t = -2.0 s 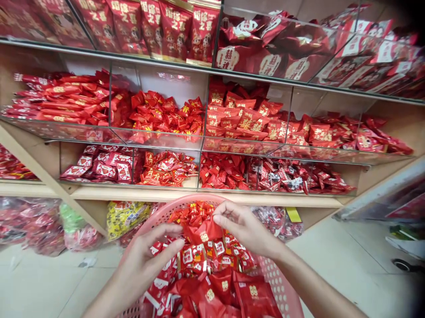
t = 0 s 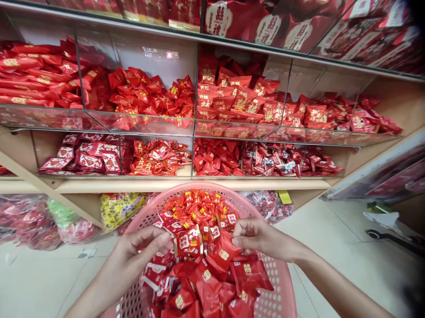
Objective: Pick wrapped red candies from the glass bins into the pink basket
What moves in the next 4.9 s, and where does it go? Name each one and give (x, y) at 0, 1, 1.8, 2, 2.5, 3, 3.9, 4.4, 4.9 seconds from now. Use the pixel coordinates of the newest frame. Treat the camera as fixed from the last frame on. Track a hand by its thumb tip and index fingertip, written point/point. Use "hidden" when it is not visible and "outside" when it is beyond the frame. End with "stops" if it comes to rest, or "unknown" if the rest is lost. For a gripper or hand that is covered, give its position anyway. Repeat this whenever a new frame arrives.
red candy packet with gold emblem: (226, 252) (223, 273) stops
red candy packet with gold emblem: hidden (233, 166) (212, 179) (194, 206) (196, 237) (194, 234) (188, 227) (200, 244) (232, 313)
left hand: (169, 239)/(170, 251) (131, 234)/(132, 227) (142, 229)/(144, 220) (166, 231)/(170, 218) (174, 241)/(176, 251) (173, 235)/(174, 240) (176, 236)/(175, 252) (163, 230)/(167, 252) (134, 230)/(137, 245)
right hand: (233, 241)/(241, 245) (231, 168)/(230, 165) (220, 176)/(221, 180) (206, 201)/(209, 205) (199, 219)/(200, 224) (199, 210)/(205, 220) (203, 240)/(197, 208) (211, 228)/(224, 247) (240, 304)/(254, 315)

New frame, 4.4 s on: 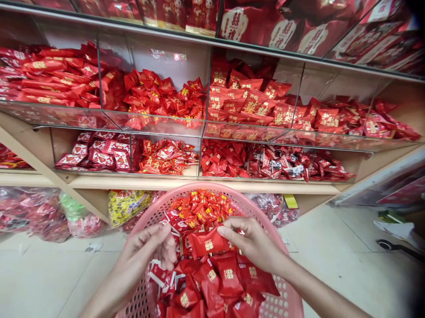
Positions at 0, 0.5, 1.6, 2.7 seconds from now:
red candy packet with gold emblem: (209, 243) (238, 313) hidden hidden
left hand: (173, 227)/(176, 249) (145, 226)/(147, 240) (130, 227)/(130, 219) (132, 227)/(133, 219)
right hand: (219, 228)/(231, 247) (246, 305)/(261, 317) (238, 171)/(243, 165) (250, 163)/(247, 162)

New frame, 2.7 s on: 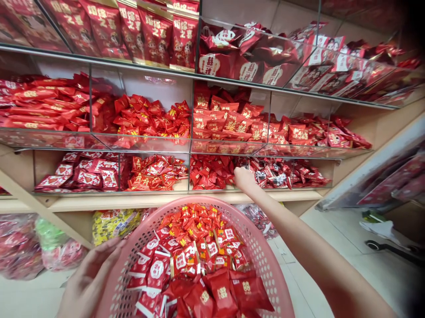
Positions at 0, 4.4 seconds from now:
left hand: (119, 251)/(120, 242) (175, 242)/(178, 231)
right hand: (238, 175)/(236, 174) (176, 253)/(165, 224)

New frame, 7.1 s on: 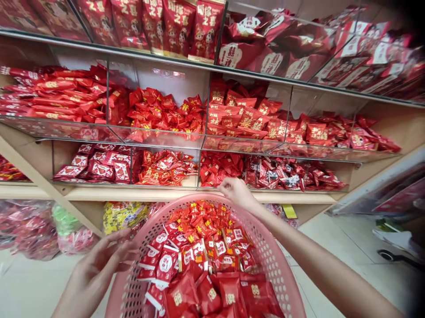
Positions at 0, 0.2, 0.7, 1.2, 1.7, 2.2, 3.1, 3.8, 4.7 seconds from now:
red candy packet with gold emblem: hidden hidden hidden (238, 174) (223, 256) (218, 299) (217, 303) stops
red candy packet with gold emblem: hidden hidden hidden hidden hidden hidden (214, 172) (244, 242) (253, 263)
right hand: (219, 188)/(221, 194) (224, 174)/(227, 179) (225, 174)/(227, 175) (239, 172)/(243, 175) (234, 249)/(241, 251) (222, 280)/(239, 285) (215, 169)/(214, 171) (251, 236)/(257, 240) (265, 251)/(281, 261)

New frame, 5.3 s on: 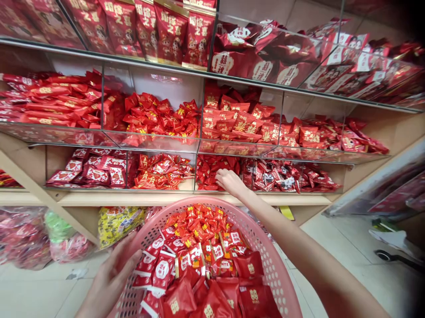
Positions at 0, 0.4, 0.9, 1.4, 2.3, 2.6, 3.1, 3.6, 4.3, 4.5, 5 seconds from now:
red candy packet with gold emblem: hidden (226, 175) (191, 247) (191, 258) outside outside outside stops
red candy packet with gold emblem: hidden hidden hidden hidden hidden hidden hidden hidden (206, 196) (183, 225) (184, 246)
left hand: (138, 252)/(136, 234) (139, 251)/(137, 234) (178, 244)/(183, 237) (177, 249)/(175, 262) (128, 246)/(129, 239) (133, 245)/(134, 236) (132, 244)/(133, 238) (132, 244)/(134, 239) (138, 240)/(134, 232) (158, 234)/(180, 232) (169, 252)/(177, 231)
right hand: (218, 180)/(218, 182) (228, 173)/(227, 177) (205, 238)/(209, 247) (204, 238)/(209, 253) (163, 310)/outside outside (214, 189)/(212, 188) (218, 183)/(218, 184) (213, 188)/(214, 194) (191, 232)/(186, 232) (193, 229)/(190, 226)

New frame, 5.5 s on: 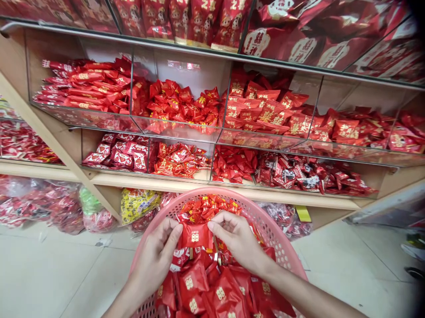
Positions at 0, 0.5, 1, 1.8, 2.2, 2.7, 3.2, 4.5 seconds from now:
red candy packet with gold emblem: (196, 236) (195, 243) (190, 270) (192, 279) (192, 279) (192, 279) (192, 279) hidden
red candy packet with gold emblem: hidden hidden hidden hidden hidden hidden (234, 175) (190, 297)
left hand: (182, 228)/(182, 239) (196, 232)/(200, 242) (168, 223)/(171, 226) (141, 222)/(144, 221) (146, 227)/(147, 224) (149, 229)/(150, 225) (150, 229)/(150, 226) (151, 230)/(153, 228)
right hand: (207, 224)/(213, 234) (196, 245)/(194, 232) (195, 258)/(204, 256) (201, 226)/(213, 236) (225, 171)/(222, 155) (224, 167)/(224, 153) (237, 168)/(240, 171) (189, 296)/(190, 298)

